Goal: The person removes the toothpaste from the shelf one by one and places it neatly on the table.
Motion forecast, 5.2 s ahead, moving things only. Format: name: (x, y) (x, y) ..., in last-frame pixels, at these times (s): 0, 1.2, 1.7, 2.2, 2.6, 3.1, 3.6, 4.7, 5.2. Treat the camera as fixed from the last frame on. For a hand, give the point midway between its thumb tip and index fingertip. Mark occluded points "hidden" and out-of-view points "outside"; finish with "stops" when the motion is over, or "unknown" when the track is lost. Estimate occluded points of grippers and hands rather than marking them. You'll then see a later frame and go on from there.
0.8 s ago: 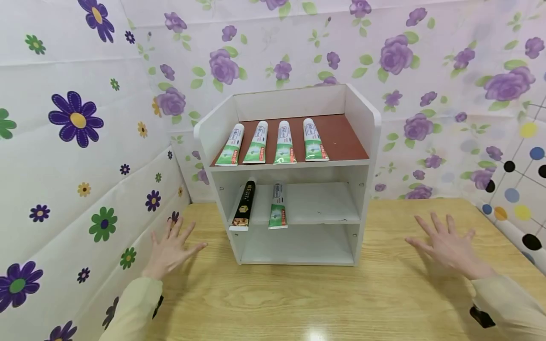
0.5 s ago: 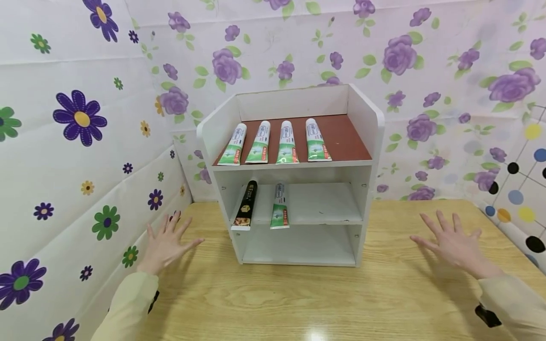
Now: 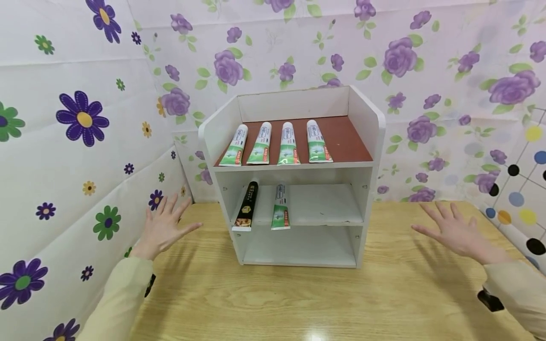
green and white toothpaste tube: (317, 143) (317, 143) (317, 143) (317, 143) (317, 143) (317, 143) (317, 143) (313, 137) (315, 111)
left hand: (194, 210) (191, 147) (198, 129) (210, 132) stops
right hand: (412, 212) (400, 138) (380, 96) (337, 100) (321, 113) (312, 132) (311, 140) (305, 134) (307, 108)

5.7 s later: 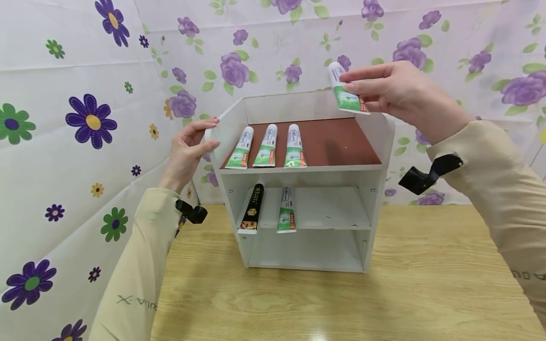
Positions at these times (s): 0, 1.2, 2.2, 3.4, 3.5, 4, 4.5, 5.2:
green and white toothpaste tube: (345, 90) (411, 113) (419, 191) (418, 242) (417, 245) (413, 248) stops
right hand: (341, 87) (407, 110) (413, 187) (405, 239) (405, 241) (402, 246) stops

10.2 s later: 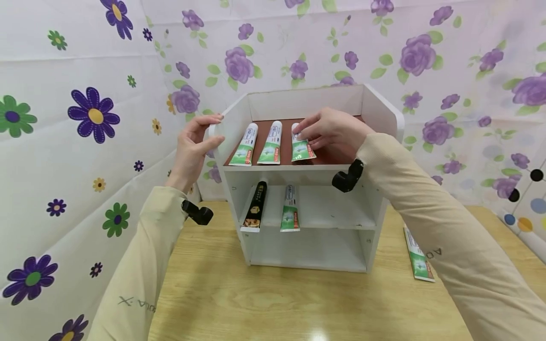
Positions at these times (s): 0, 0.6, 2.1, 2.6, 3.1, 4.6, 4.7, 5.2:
green and white toothpaste tube: (301, 142) (303, 135) (380, 91) (417, 101) (433, 135) (437, 240) (439, 242) (439, 251)
right hand: (294, 137) (298, 127) (373, 82) (412, 91) (424, 125) (426, 227) (426, 230) (424, 240)

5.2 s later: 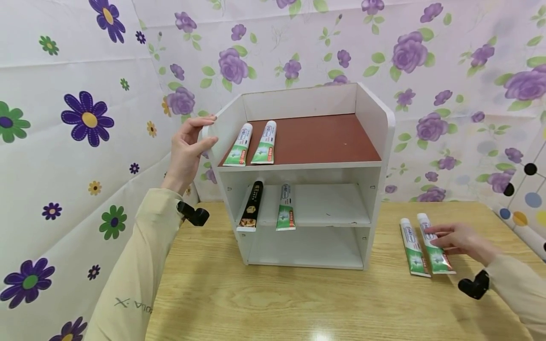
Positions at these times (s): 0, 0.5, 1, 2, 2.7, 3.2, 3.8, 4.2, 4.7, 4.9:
right hand: (420, 236) (417, 241) (417, 240) (422, 239) (421, 197) (410, 160) (402, 115) (372, 86) (318, 100) (301, 109)

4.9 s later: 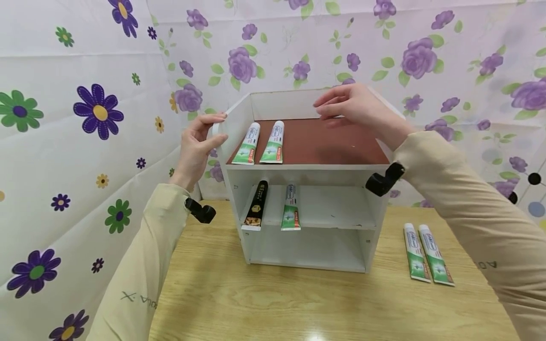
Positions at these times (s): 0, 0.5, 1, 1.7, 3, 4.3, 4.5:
green and white toothpaste tube: (275, 143) (275, 143) (275, 143) (272, 145) (300, 117) (389, 92) (400, 94)
right hand: (312, 110) (291, 125) (273, 134) (264, 139) (293, 112) (381, 84) (394, 86)

